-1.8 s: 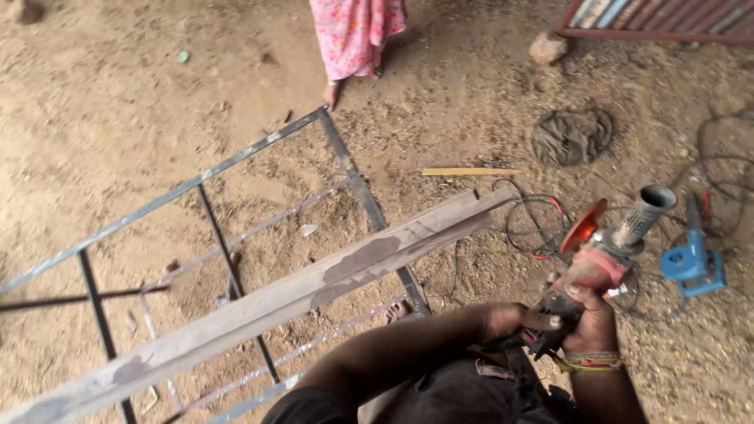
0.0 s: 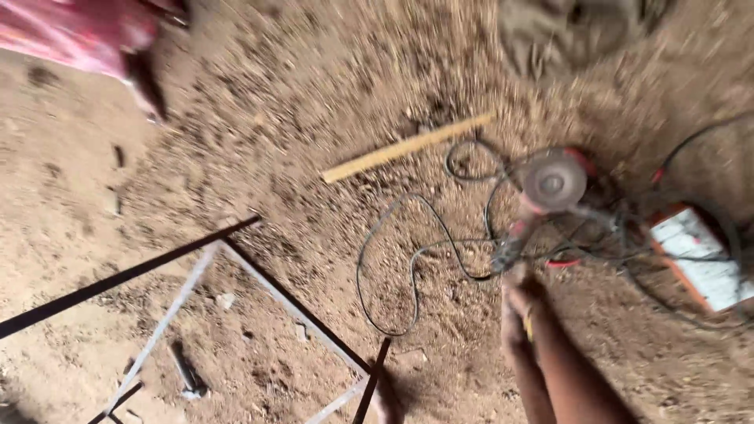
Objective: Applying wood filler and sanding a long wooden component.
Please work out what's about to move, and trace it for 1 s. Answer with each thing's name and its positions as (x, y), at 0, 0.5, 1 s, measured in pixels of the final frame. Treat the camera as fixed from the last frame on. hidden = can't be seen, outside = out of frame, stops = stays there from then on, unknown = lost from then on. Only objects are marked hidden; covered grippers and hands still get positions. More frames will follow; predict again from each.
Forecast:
red angle grinder: (537, 210) (532, 336) (532, 336)

